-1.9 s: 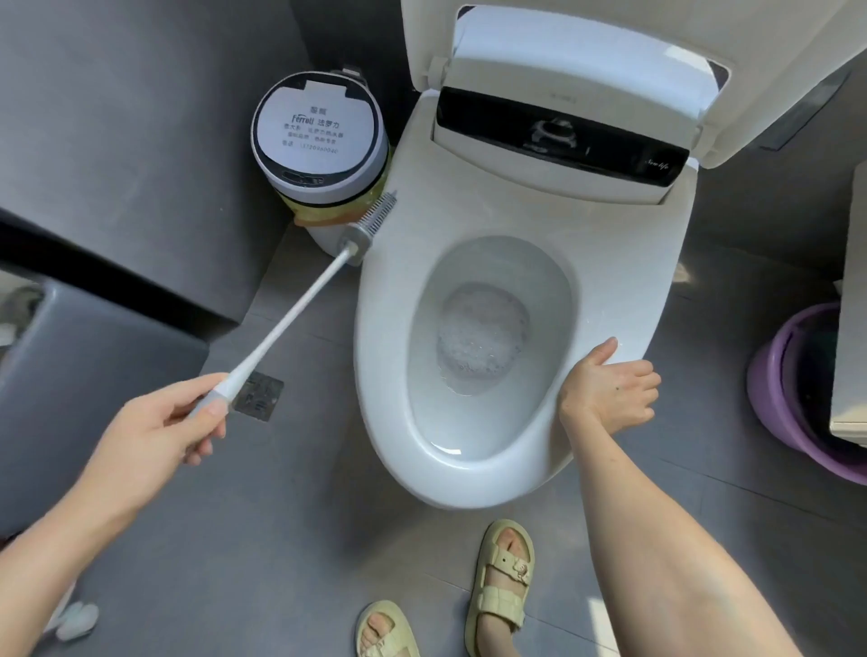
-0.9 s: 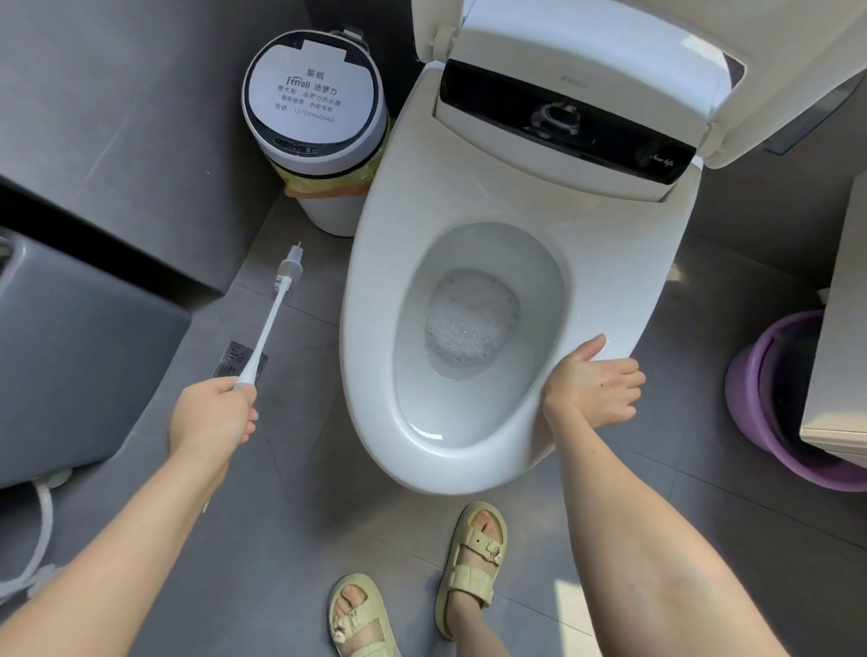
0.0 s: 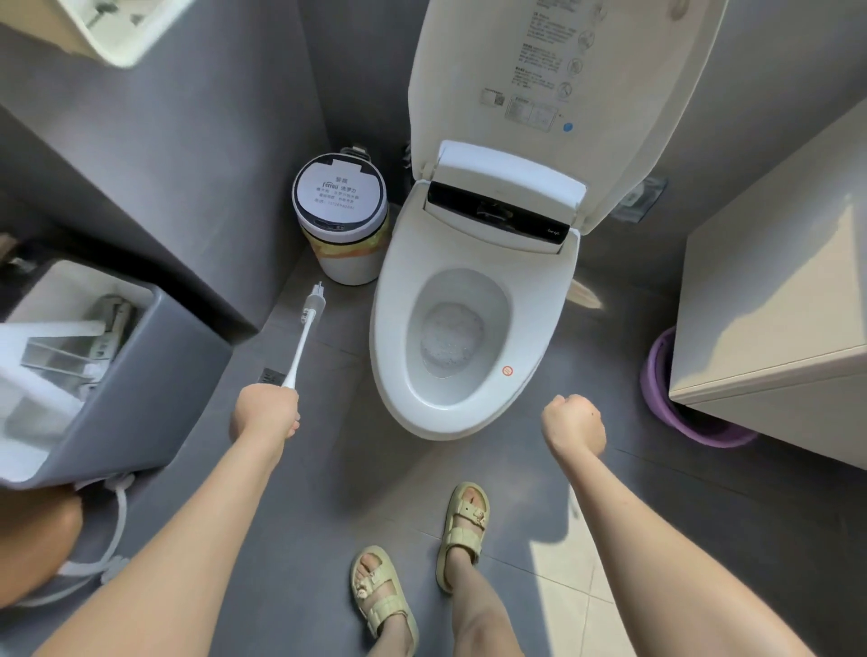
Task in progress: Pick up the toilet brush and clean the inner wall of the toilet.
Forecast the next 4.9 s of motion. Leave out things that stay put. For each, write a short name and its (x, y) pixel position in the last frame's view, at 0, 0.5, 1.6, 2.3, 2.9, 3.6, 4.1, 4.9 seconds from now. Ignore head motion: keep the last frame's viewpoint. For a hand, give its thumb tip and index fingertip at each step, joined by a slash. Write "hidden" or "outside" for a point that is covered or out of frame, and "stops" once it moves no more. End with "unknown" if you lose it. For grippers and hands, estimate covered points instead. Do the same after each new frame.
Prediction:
white and grey toilet brush: (298, 352) (220, 377) (244, 417) (233, 430) (231, 431) (234, 435) (233, 440) (221, 436)
left hand: (283, 401)/(294, 407) (188, 440)/(193, 457) (247, 432)/(256, 453) (237, 440)/(241, 456) (238, 440)/(241, 457) (240, 446)/(244, 463) (238, 451)/(242, 465) (227, 445)/(232, 459)
right hand: (567, 402)/(560, 417) (557, 418)/(561, 451) (527, 424)/(522, 447) (534, 434)/(534, 445) (540, 445)/(541, 457) (545, 451)/(543, 462) stops

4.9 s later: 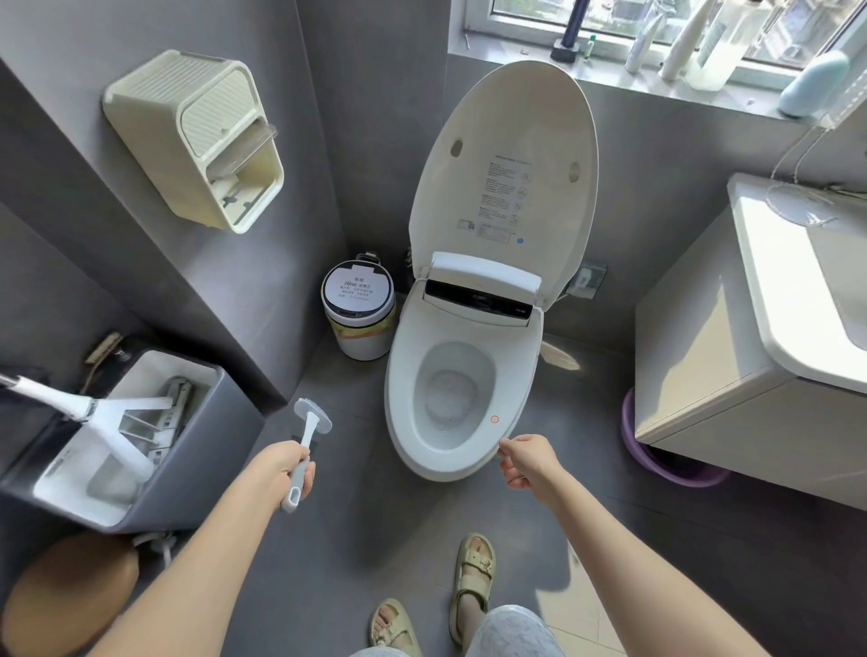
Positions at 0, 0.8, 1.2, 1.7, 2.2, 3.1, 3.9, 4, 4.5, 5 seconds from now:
white and grey toilet brush: (303, 448) (298, 446) (302, 448) (306, 448) (318, 441) (324, 445) (333, 447) (336, 446) (330, 430) (335, 374)
left hand: (306, 456)/(311, 461) (301, 454)/(305, 462) (305, 456)/(309, 463) (307, 453)/(319, 467) (318, 436)/(328, 452) (256, 459)/(264, 469) (271, 440)/(279, 440) (290, 445)/(298, 447) (340, 430)/(337, 438) (345, 374)/(345, 373)
right hand: (504, 453)/(506, 455) (506, 450)/(506, 451) (506, 452)/(506, 453) (459, 448)/(454, 454) (351, 439)/(354, 459) (337, 466)/(332, 472) (352, 450)/(350, 456) (351, 448)/(349, 454) (342, 435)/(341, 441) (351, 361)/(348, 368)

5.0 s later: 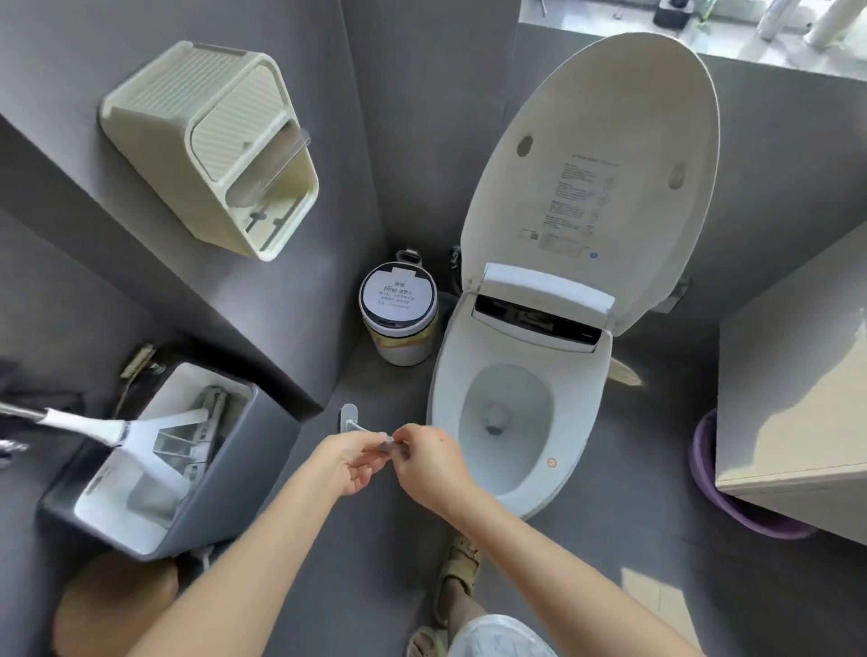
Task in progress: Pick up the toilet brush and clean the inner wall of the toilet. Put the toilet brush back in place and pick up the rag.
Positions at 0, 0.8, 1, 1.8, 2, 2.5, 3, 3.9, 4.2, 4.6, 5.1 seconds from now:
white and grey toilet brush: (375, 436) (416, 340) (420, 284) (422, 246) (423, 252) (405, 242) stops
left hand: (388, 443)/(388, 444) (356, 279)/(361, 276) (358, 241)/(366, 241) (361, 223)/(358, 222) (363, 227)/(360, 226) (364, 224)/(361, 221) (370, 229)/(369, 225) (116, 478)/(119, 477) outside outside outside
right hand: (397, 437)/(392, 440) (430, 307)/(426, 315) (422, 251)/(419, 261) (430, 226)/(422, 230) (428, 230)/(421, 237) (395, 215)/(400, 221) (417, 231)/(414, 222) (216, 386)/(210, 399) (85, 430)/(74, 444) (22, 432)/(5, 443) (26, 465)/(34, 459)

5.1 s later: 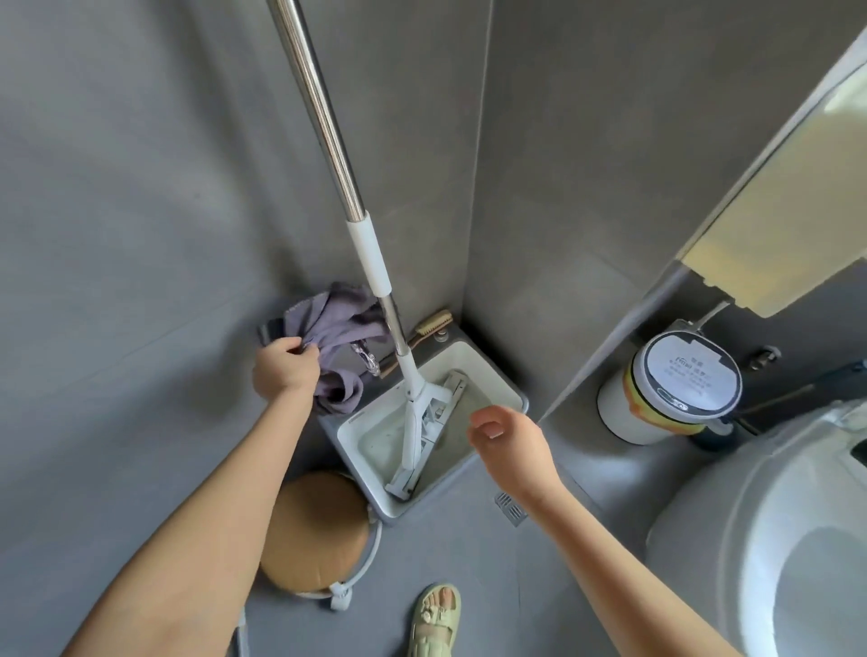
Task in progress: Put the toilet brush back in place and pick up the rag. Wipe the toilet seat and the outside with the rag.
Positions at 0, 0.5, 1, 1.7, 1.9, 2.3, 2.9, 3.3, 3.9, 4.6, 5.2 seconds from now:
purple-grey rag: (332, 339) (670, 611) outside outside outside outside outside (765, 608) (784, 505) (761, 600) (751, 635)
left hand: (313, 347)/(307, 343) (666, 618)/(647, 578) outside (850, 598)/(860, 589) (827, 576)/(830, 565) (809, 581)/(807, 565) (742, 577)/(739, 562) (703, 551)/(704, 539) (680, 516)/(685, 506) (678, 523)/(688, 518) (762, 546)/(769, 538)
right hand: (474, 430)/(469, 422) outside/(841, 641) outside outside outside outside outside (767, 623)/(736, 603) (741, 496)/(741, 496) (719, 621)/(711, 605) (743, 635)/(732, 620)

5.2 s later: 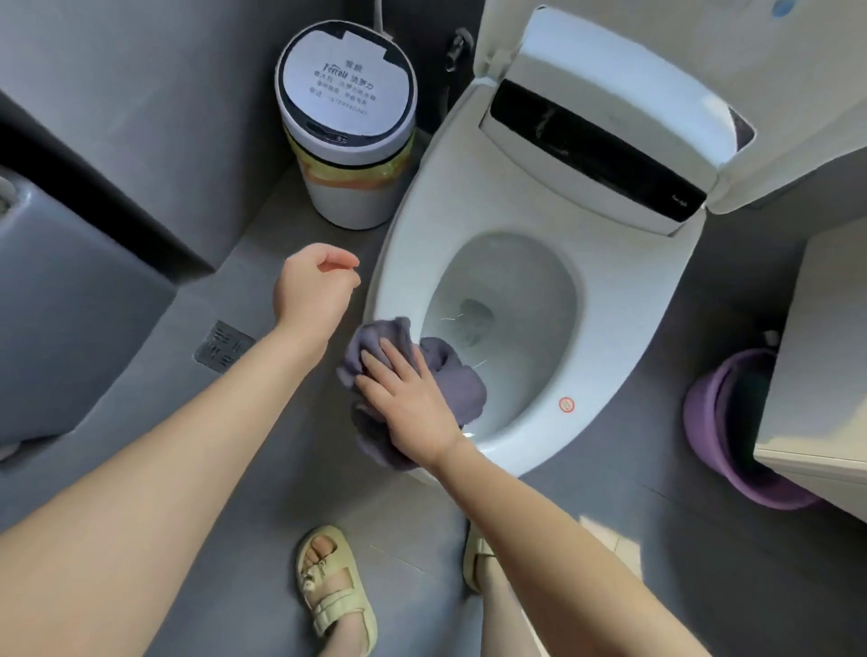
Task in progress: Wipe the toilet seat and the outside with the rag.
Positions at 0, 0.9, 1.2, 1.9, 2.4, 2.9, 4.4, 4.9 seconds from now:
purple-grey rag: (409, 390) (520, 199) (665, 283) (634, 382) (620, 366) (565, 429) hidden hidden
left hand: (350, 274)/(360, 258) (379, 196)/(361, 166) (442, 234)/(432, 203) (503, 387)/(498, 359) (508, 439)/(485, 422) (518, 434)/(495, 397) (605, 411)/(616, 371) (556, 411)/(550, 378)
right hand: (384, 396)/(377, 384) (500, 205)/(488, 180) (650, 269)/(633, 255) (608, 388)/(594, 357) (619, 375)/(615, 349) (569, 407)/(600, 383) unknown

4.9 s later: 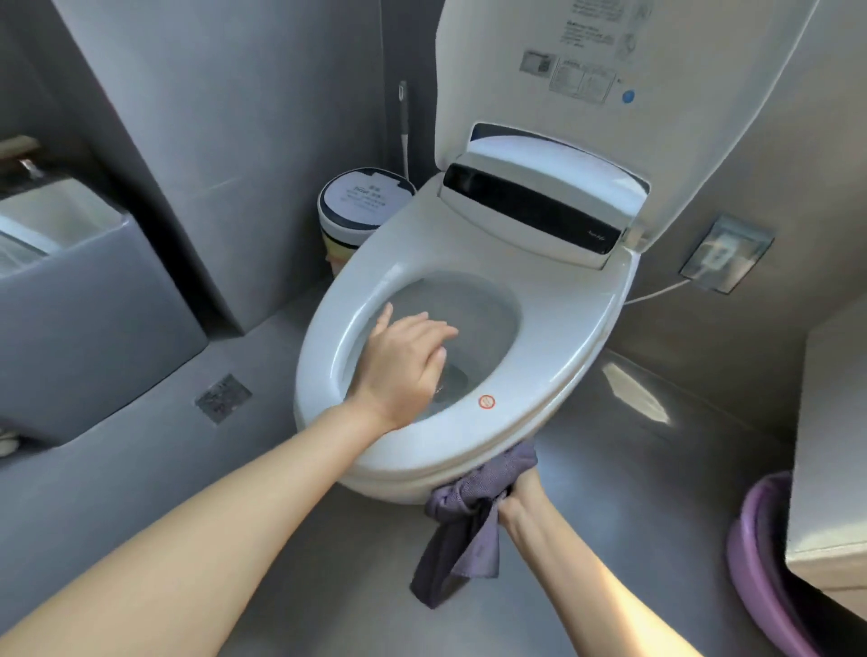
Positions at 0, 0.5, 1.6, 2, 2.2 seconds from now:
purple-grey rag: hidden (410, 441) outside outside outside
left hand: (438, 348)/(448, 337) (298, 319)/(299, 336) outside outside outside

